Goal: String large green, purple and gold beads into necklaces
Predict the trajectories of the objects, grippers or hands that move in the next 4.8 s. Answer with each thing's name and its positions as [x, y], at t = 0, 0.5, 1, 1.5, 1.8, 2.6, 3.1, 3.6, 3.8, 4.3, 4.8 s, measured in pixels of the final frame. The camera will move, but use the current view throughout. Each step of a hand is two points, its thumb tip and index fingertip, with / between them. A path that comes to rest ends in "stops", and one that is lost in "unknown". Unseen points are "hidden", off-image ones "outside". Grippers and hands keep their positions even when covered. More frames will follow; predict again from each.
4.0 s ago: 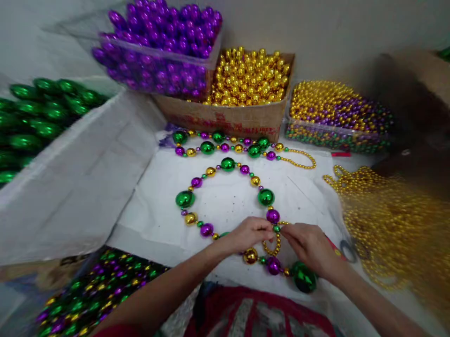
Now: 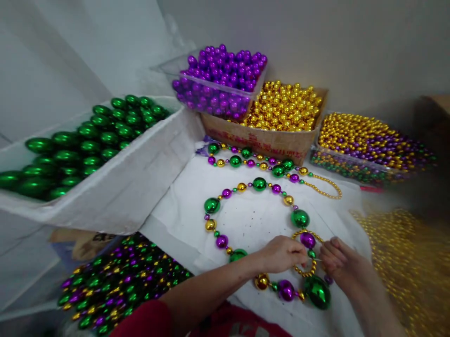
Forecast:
green, purple and gold bead necklace: [267, 239] [264, 245] [262, 240] [266, 254] [270, 254] [275, 236] [271, 241] [283, 251] [297, 258] [284, 228] [256, 220]
left hand: [305, 262]/[305, 268] [300, 267]/[297, 271] [292, 238]/[288, 242] [354, 269]/[346, 274] [348, 273]/[336, 276] [333, 260]/[322, 266] [321, 276]/[311, 286] [350, 256]/[342, 265] [346, 198]/[358, 222] [299, 135]/[312, 157] [275, 135]/[272, 152]
right hand: [332, 240]/[340, 251] [327, 245]/[335, 257] [327, 250]/[334, 262] [410, 269]/[395, 270] [402, 296]/[411, 312] [384, 281]/[391, 304] [337, 303]/[334, 324] [335, 277]/[326, 276] unknown

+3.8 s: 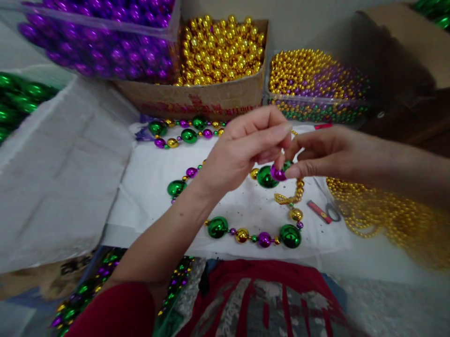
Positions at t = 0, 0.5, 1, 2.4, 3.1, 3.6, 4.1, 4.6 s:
green, purple and gold bead necklace: [239, 201] [227, 180] [198, 183] [218, 186] [219, 183] [220, 182] [221, 184] [224, 192]
left hand: [273, 125]/[286, 144] [192, 48]/[214, 76] [171, 63]/[165, 84] [250, 186]/[252, 186] [245, 202]/[241, 209] [234, 209]/[253, 196] [244, 212]/[250, 209] [214, 228]/[229, 224]

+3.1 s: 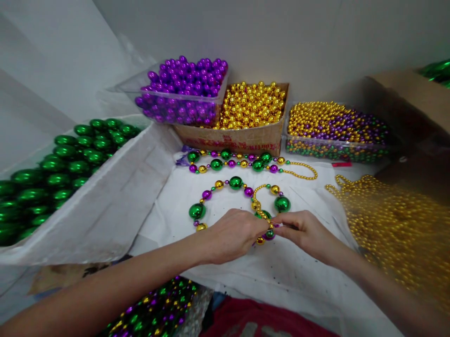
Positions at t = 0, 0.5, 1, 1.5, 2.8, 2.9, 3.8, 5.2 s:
green, purple and gold bead necklace: [240, 211] [240, 209] [242, 211] [244, 220] [261, 234] [263, 232] stops
left hand: [261, 232]/[257, 238] [251, 237]/[269, 227] [260, 242]/[265, 240] [232, 253]/[245, 252] [281, 277]/[276, 290] [281, 277]/[279, 293] [282, 281]/[282, 286] [288, 271]/[296, 283]
right hand: [273, 228]/[268, 234] [269, 233]/[272, 244] [304, 221]/[305, 230] [278, 209]/[281, 217] [308, 241]/[315, 261] [307, 241]/[312, 260] [322, 248]/[329, 267] [322, 237]/[325, 253]

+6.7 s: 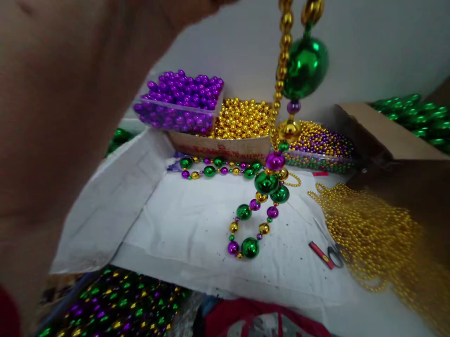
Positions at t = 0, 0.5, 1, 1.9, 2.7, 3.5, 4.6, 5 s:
green, purple and gold bead necklace: hidden hidden [239, 222] [279, 206] [270, 225] [272, 224] [279, 235] [299, 239]

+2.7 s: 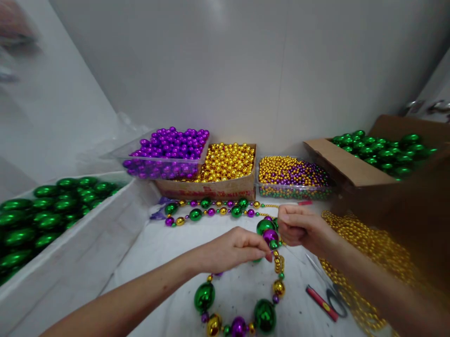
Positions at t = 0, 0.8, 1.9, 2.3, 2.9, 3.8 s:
green, purple and gold bead necklace: [246, 279] [251, 277] [244, 294] [233, 305] [154, 212] [147, 231]
left hand: [266, 255]/[273, 264] [267, 258]/[270, 255] [268, 229]/[292, 223] unknown
right hand: [281, 217]/[291, 227] [289, 229]/[298, 242] [290, 194]/[307, 210] [279, 134]/[296, 156] unknown

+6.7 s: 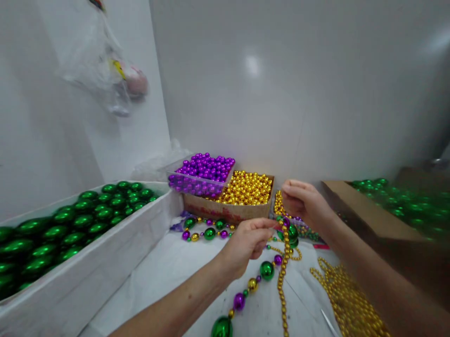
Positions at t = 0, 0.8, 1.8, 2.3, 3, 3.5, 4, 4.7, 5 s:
green, purple and gold bead necklace: [267, 271] [268, 301] [275, 319] [282, 317] [282, 325] [278, 334] [271, 326] [264, 322] [265, 320]
left hand: [276, 232]/[280, 227] [272, 285]/[277, 293] [308, 319]/[311, 327] [333, 329]/[330, 331] [321, 322]/[300, 329] outside [262, 318]/[263, 325] [260, 323]/[258, 335] outside
right hand: [282, 188]/[290, 198] [289, 257]/[293, 273] [308, 280]/[311, 298] [347, 317]/[345, 333] [318, 303]/[322, 322] [310, 307]/[311, 322] outside/[287, 303] outside outside

